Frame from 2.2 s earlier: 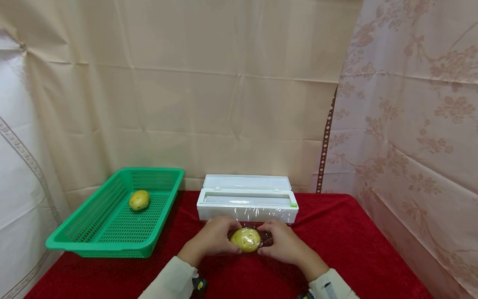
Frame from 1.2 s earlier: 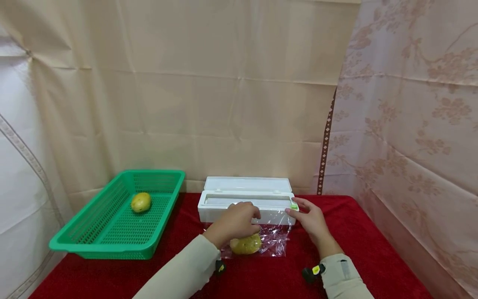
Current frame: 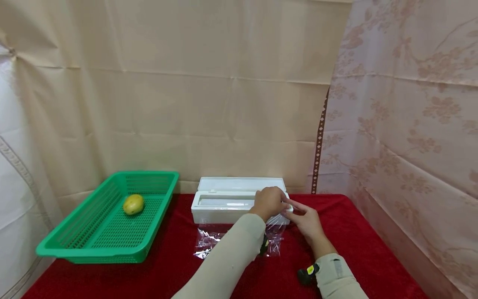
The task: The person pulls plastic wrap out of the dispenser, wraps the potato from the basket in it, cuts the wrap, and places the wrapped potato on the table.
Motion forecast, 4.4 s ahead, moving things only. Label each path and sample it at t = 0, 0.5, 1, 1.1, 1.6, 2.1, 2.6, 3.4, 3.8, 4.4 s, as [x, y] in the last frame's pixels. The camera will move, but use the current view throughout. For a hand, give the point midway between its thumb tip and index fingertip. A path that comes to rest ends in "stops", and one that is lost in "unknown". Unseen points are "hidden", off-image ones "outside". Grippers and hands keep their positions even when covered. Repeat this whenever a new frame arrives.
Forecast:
green cutter slider: hidden hidden hidden hidden [284, 206] [274, 206] [271, 205] [262, 206] [256, 205] [248, 205]
left hand: [289, 205] [284, 206] [282, 207] [282, 207] [281, 205] [273, 206] [271, 205] [262, 206] [256, 206] [247, 206]

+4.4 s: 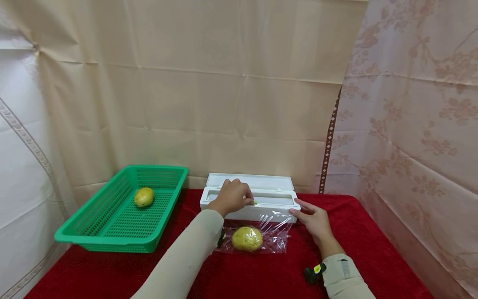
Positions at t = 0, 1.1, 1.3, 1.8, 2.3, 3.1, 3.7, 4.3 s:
green cutter slider: [255, 203] [249, 202] [249, 202] [236, 201] [228, 201] [215, 201] [210, 200] [205, 199]
left hand: [254, 203] [249, 203] [248, 202] [236, 203] [227, 202] [215, 199] [211, 200] [207, 200]

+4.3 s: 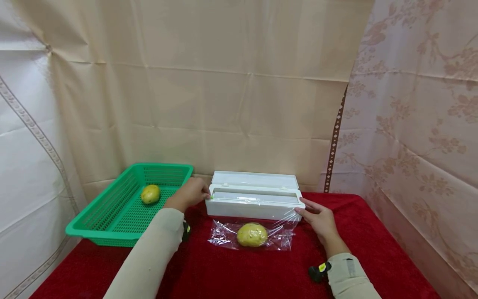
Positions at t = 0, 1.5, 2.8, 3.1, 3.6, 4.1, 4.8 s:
left hand: [212, 197] [218, 201] [208, 216] [206, 224] [206, 233] [208, 235] [228, 233]
right hand: [300, 203] [299, 204] [304, 229] [302, 237] [299, 240] [298, 235] [273, 220]

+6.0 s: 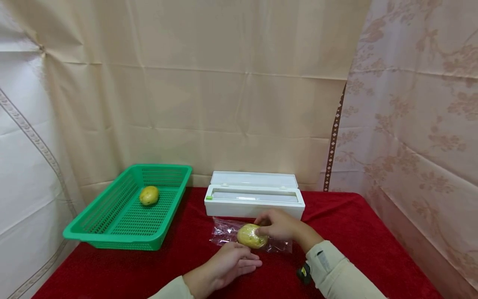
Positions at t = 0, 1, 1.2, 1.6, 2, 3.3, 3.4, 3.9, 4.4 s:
yellow potato: [252, 237] [260, 241] [260, 244] [259, 247] [258, 253] stops
clear plastic wrap sheet: [251, 237] [264, 251] [263, 253] [260, 252] [259, 255] [259, 256] [259, 255] [256, 249] [256, 244]
left hand: [253, 252] [250, 244] [251, 247] [250, 250] [250, 254] [253, 258] [252, 258] [250, 261] [258, 263]
right hand: [256, 230] [268, 239] [268, 242] [266, 245] [264, 250] [267, 289] [267, 293] [264, 270] [264, 247]

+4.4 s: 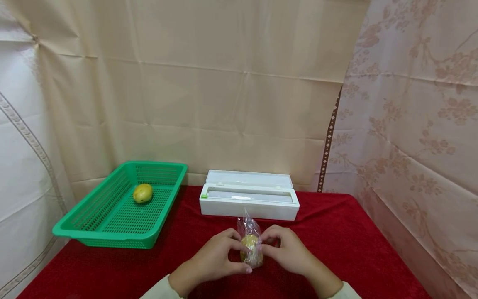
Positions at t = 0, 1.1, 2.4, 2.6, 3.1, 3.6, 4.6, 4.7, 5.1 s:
left hand: [252, 262] [249, 248] [251, 249] [252, 252] [253, 257] [251, 255] [255, 266] [254, 265] [248, 261]

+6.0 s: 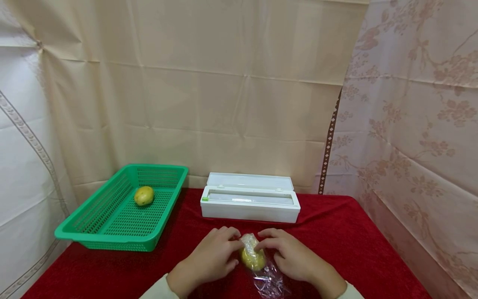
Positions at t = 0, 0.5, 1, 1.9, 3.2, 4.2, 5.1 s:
clear plastic wrap sheet: [260, 266] [251, 261] [251, 257] [251, 255] stops
left hand: [242, 254] [240, 255] [245, 260] [248, 265] [250, 261] [250, 254] [249, 254]
right hand: [266, 252] [257, 258] [253, 255] [253, 259] [254, 251] stops

